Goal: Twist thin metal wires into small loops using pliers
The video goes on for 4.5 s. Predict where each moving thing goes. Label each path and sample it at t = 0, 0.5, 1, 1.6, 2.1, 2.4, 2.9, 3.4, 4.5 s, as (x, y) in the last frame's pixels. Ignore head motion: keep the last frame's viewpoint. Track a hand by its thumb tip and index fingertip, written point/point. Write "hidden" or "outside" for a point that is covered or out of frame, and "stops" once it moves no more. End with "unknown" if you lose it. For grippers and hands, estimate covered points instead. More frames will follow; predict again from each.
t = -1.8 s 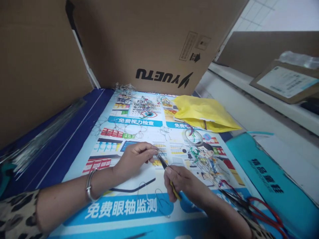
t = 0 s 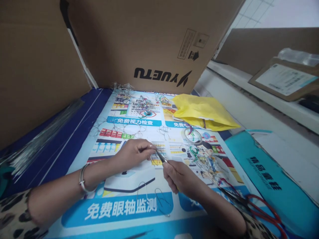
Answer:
needle-nose pliers with yellow-black handles: (162, 159) (161, 159) (161, 159) (161, 166) (160, 174) (160, 179) (171, 160) (170, 157) (166, 161)
short thin metal wire: (156, 150) (154, 151) (154, 150) (151, 158) (149, 166) (149, 171) (153, 160) stops
left hand: (154, 150)/(156, 154) (150, 152)/(153, 156) (150, 152)/(152, 157) (147, 155)/(149, 162) (144, 164)/(148, 168) (142, 169)/(145, 173) (143, 168)/(141, 172) (142, 166)/(139, 170) (144, 167)/(138, 169)
right hand: (164, 161)/(167, 178) (162, 162)/(165, 179) (162, 162)/(165, 178) (160, 170)/(169, 181) (160, 179)/(169, 188) (163, 183)/(170, 189) (173, 164)/(179, 167) (173, 161)/(179, 163) (169, 164)/(175, 165)

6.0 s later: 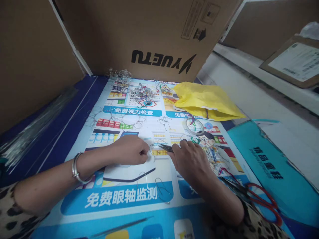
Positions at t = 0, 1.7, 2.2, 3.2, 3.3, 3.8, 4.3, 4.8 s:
needle-nose pliers with yellow-black handles: (168, 148) (172, 161) (173, 160) (173, 160) (173, 160) (180, 159) (172, 166) (173, 170)
short thin metal wire: (152, 147) (155, 158) (156, 159) hidden hidden hidden hidden hidden
thin metal wire loop: (163, 191) (163, 191) (163, 191) (170, 191) (172, 193) (165, 166) (163, 172) (165, 176)
left hand: (143, 155)/(139, 159) (146, 171)/(143, 174) (143, 177)/(139, 180) (166, 198)/(163, 202) (168, 203)/(167, 207) (163, 163)/(158, 167) (160, 169)/(163, 171) (159, 176)/(164, 179)
right hand: (172, 152)/(176, 153) (175, 166)/(182, 165) (173, 165)/(180, 164) (173, 165)/(179, 161) (174, 164)/(179, 161) (176, 165)/(176, 180) (170, 177)/(168, 193) (168, 184)/(168, 199)

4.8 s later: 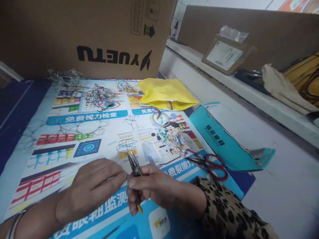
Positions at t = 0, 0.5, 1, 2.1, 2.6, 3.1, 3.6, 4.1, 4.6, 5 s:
needle-nose pliers with yellow-black handles: (135, 167) (140, 166) (143, 157) (138, 162) (136, 160) (136, 163) (139, 161) (139, 161) (142, 156) (140, 157)
thin metal wire loop: (128, 177) (129, 171) (125, 165) (115, 159) (115, 159) (117, 161) (122, 157) (124, 158) (128, 152) (125, 153)
left hand: (120, 179)/(126, 180) (130, 168)/(130, 165) (124, 159)/(120, 168) (114, 150)/(111, 156) (116, 152)/(111, 160) (119, 152)/(114, 159) (118, 148)/(119, 152) (121, 154)/(122, 158) stops
right hand: (128, 184)/(132, 198) (135, 173)/(139, 175) (132, 167)/(137, 177) (138, 166)/(142, 156) (139, 165)/(142, 155) (138, 165)/(141, 156) (135, 166)/(143, 164) (135, 166)/(144, 167) (138, 160)/(149, 165) (137, 162)/(149, 169)

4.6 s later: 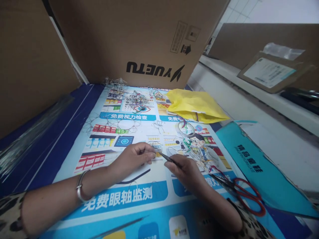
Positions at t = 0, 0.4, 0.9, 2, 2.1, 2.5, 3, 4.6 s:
needle-nose pliers with yellow-black handles: (168, 159) (167, 160) (168, 159) (167, 159) (167, 159) (170, 161) (202, 157) (214, 157)
thin metal wire loop: (158, 152) (156, 152) (157, 152) (157, 154) (158, 154) (158, 157) (157, 162) (158, 170)
left hand: (155, 153)/(154, 155) (154, 154)/(153, 154) (155, 154)/(153, 154) (156, 158)/(154, 158) (156, 157)/(154, 158) (157, 158)/(155, 155) (157, 162)/(153, 163) (155, 171)/(155, 172)
right hand: (165, 162)/(175, 170) (165, 163)/(174, 173) (166, 163)/(175, 172) (167, 165)/(176, 174) (167, 165)/(177, 174) (167, 166)/(174, 172) (201, 159)/(209, 162) (214, 158)/(221, 166)

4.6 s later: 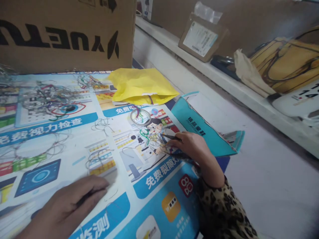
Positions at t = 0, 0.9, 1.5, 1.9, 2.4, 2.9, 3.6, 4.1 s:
needle-nose pliers with yellow-black handles: (171, 137) (167, 159) (167, 159) (176, 164) (162, 163) (162, 166) (166, 141) (176, 136)
thin metal wire loop: (111, 187) (109, 190) (110, 189) (112, 186) (131, 192) (137, 190) hidden hidden
left hand: (105, 194)/(108, 191) (106, 193)/(109, 190) (105, 191)/(109, 190) (108, 191)/(110, 188) (129, 190)/(131, 195) (134, 192)/(135, 196) (133, 194)/(132, 199) (133, 195)/(132, 199)
right hand: (171, 140)/(178, 143) (173, 155)/(173, 157) (176, 157)/(174, 159) (173, 168)/(172, 166) (159, 174)/(161, 185) (160, 174)/(169, 178) (170, 142)/(171, 143) (176, 140)/(178, 146)

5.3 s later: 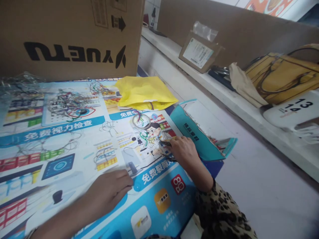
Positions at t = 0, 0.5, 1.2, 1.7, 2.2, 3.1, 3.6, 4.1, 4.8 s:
needle-nose pliers with yellow-black handles: (168, 143) (177, 143) (167, 141) (173, 139) (172, 143) (174, 142) (175, 149) (171, 146) (173, 145)
right hand: (168, 147)/(172, 146) (178, 146)/(181, 145) (169, 144)/(172, 145) (171, 143)/(176, 148) (168, 148)/(170, 152) (174, 145)/(176, 145) (174, 151)/(180, 152) (172, 149)/(176, 150) (171, 149)/(176, 156)

